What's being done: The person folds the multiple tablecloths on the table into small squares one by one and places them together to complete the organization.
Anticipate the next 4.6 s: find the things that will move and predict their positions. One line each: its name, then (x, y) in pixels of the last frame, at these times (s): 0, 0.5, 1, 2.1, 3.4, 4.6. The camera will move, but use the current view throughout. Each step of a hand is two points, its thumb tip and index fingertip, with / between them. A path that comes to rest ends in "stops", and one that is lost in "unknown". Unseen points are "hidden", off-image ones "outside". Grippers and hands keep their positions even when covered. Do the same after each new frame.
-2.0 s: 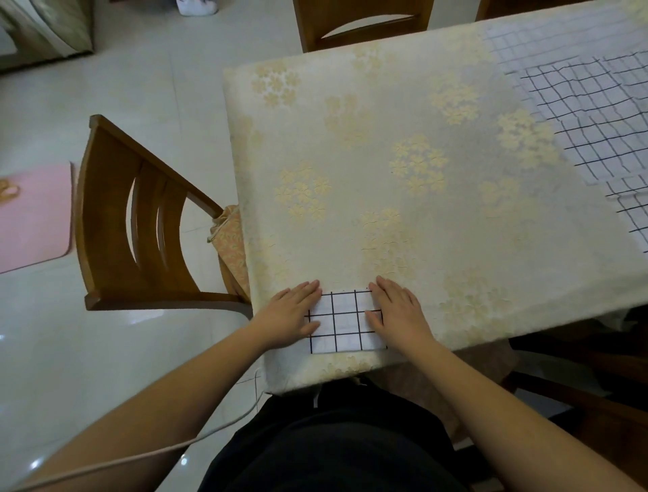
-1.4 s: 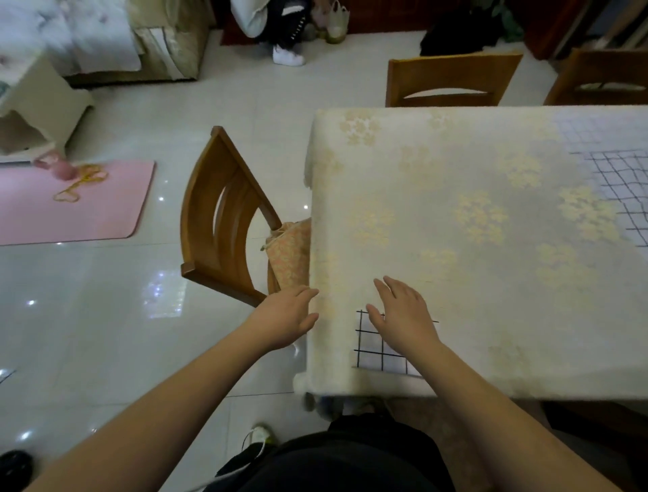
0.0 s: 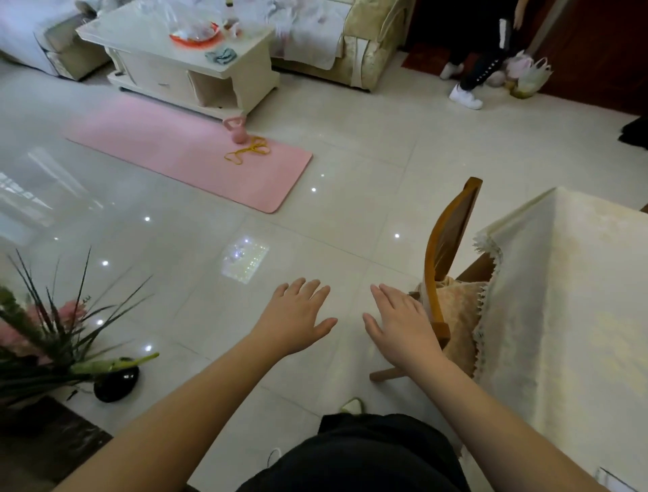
left hand: (336, 315)/(326, 281) (326, 248)/(323, 227) (314, 175)/(318, 164) (428, 113)/(434, 113) (586, 64)/(592, 82) outside
right hand: (364, 308)/(373, 279) (352, 236)/(361, 221) (339, 178)/(353, 174) (444, 118)/(455, 126) (597, 90)/(617, 93) outside

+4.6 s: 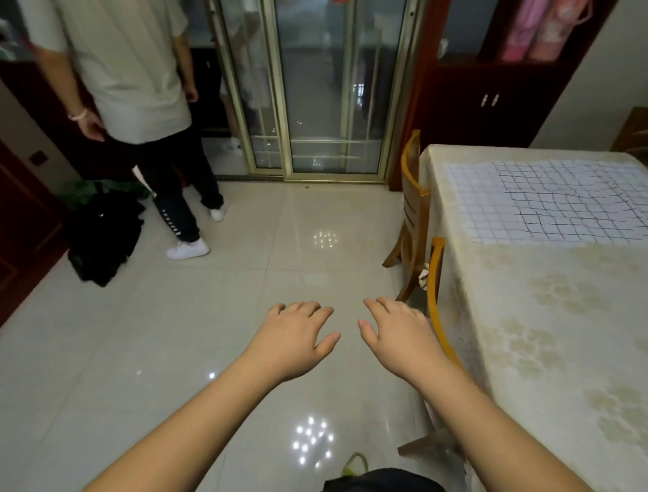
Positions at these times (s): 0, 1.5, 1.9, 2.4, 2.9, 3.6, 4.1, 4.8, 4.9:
left hand: (339, 330)/(332, 305) (355, 162)/(357, 164) (370, 131)/(371, 130) (370, 115)/(373, 114) (359, 93)/(363, 93) (407, 83)/(414, 83) (433, 80)/(442, 81) (457, 74)/(469, 77) (463, 75)/(475, 78)
right hand: (361, 316)/(364, 293) (366, 167)/(375, 164) (379, 137)/(385, 134) (379, 117)/(385, 116) (371, 96)/(378, 96) (414, 86)/(422, 86) (438, 86)/(448, 88) (457, 87)/(467, 92) (462, 89)/(470, 95)

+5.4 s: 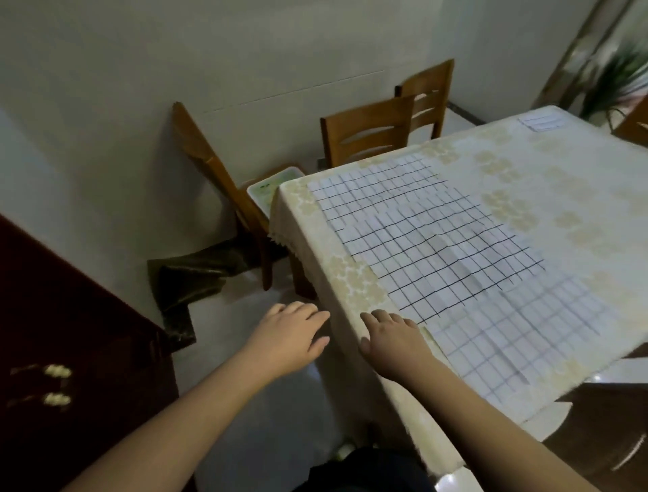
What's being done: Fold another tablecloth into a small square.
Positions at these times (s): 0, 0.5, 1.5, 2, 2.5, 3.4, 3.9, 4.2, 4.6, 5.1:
white cloth with black grid pattern: (443, 254) (443, 254) (443, 254) (443, 254) (443, 254) (441, 242) (447, 225) (450, 218) (469, 183) (429, 244)
left hand: (331, 332)/(331, 304) (357, 269)/(362, 257) (408, 230)/(421, 226) (420, 238)/(438, 226) (423, 242)/(435, 239) (423, 231)/(427, 227) (431, 202)/(441, 198) (447, 170)/(447, 170) (438, 152)/(436, 152) (377, 209)/(382, 213)
right hand: (363, 334)/(363, 313) (392, 288)/(401, 271) (429, 254)/(449, 247) (453, 261)/(471, 255) (449, 267)/(457, 262) (457, 254)/(459, 248) (471, 252)/(476, 247) (503, 234)/(505, 232) (495, 219)/(498, 218) (409, 303)/(418, 289)

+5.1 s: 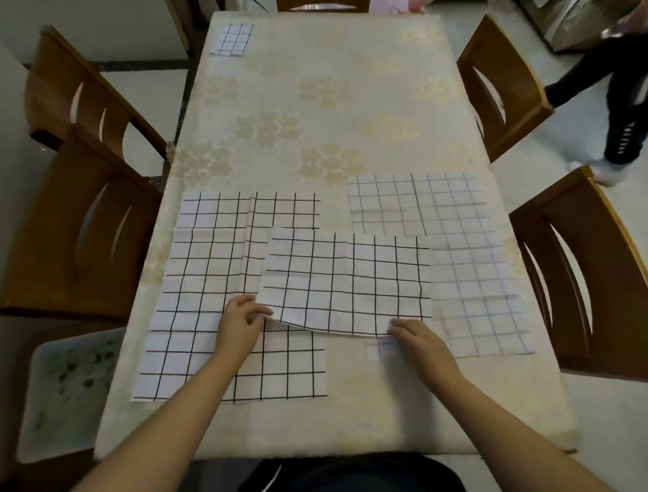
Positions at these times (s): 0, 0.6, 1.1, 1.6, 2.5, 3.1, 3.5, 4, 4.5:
white cloth with black grid pattern: (346, 283) (343, 285) (343, 283) (343, 283) (343, 283) (346, 285) (351, 290) (363, 279) (378, 314)
left hand: (259, 315)/(272, 314) (257, 308)/(253, 297) (309, 299)/(309, 277) (298, 306)/(294, 274) (261, 315)/(245, 317) (275, 305)/(269, 278) (287, 300)/(276, 255) (230, 263)/(241, 254) (335, 275)/(336, 266)
right hand: (404, 354)/(391, 333) (333, 308)/(336, 280) (335, 296)/(340, 275) (378, 305)/(394, 279) (347, 327)/(354, 300) (345, 318)/(350, 298) (330, 341)/(338, 302) (372, 301)/(360, 281) (393, 342)/(375, 325)

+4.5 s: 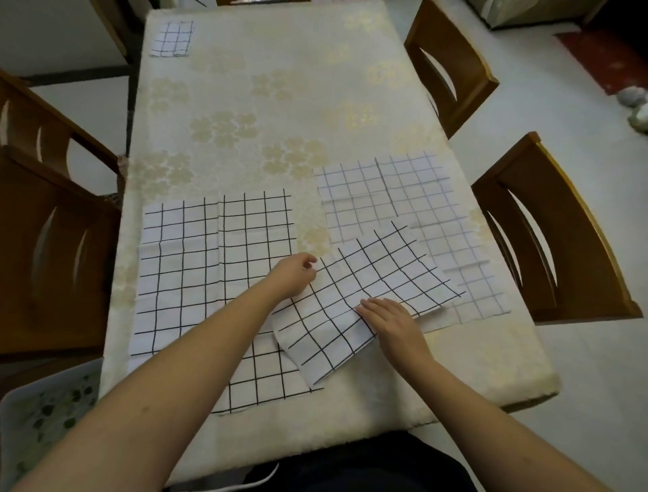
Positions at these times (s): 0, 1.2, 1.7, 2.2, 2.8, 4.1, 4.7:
white cloth with black grid pattern: (362, 299) (340, 280) (324, 317) (318, 307) (317, 298) (314, 304) (331, 253)
left hand: (315, 268)/(315, 259) (287, 254)/(291, 235) (260, 291)/(261, 289) (275, 263)/(274, 253) (277, 256)/(277, 238) (293, 255)/(293, 247) (273, 229)/(281, 226)
right hand: (380, 324)/(361, 310) (393, 274)/(384, 250) (391, 294)/(372, 296) (364, 263)/(359, 254) (364, 251)/(367, 234) (353, 260)/(359, 258) (322, 302)/(325, 293)

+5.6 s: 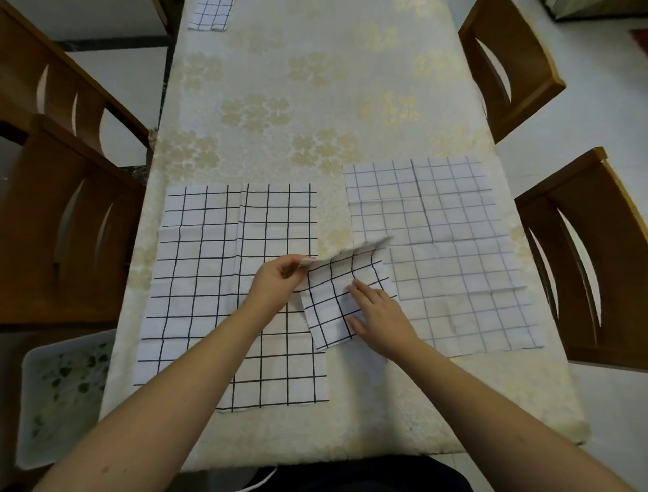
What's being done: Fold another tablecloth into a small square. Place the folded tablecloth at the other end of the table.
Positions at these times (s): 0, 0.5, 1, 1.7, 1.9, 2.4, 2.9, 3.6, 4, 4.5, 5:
white cloth with black grid pattern: (344, 289) (352, 306) (348, 307) (346, 304) (347, 315) (353, 316) (452, 376) outside outside outside outside
left hand: (308, 266)/(314, 261) (298, 293)/(308, 288) (307, 296)/(303, 294) (312, 295)/(303, 306) (309, 291)/(309, 293) (304, 292)/(305, 284) (387, 330)/(390, 346) outside outside outside outside
right hand: (349, 314)/(350, 283) (419, 304)/(411, 290) (375, 280)/(377, 260) (359, 282)/(360, 278) (366, 298)/(374, 300) (400, 312)/(391, 305) (522, 382)/(515, 369) outside outside outside outside

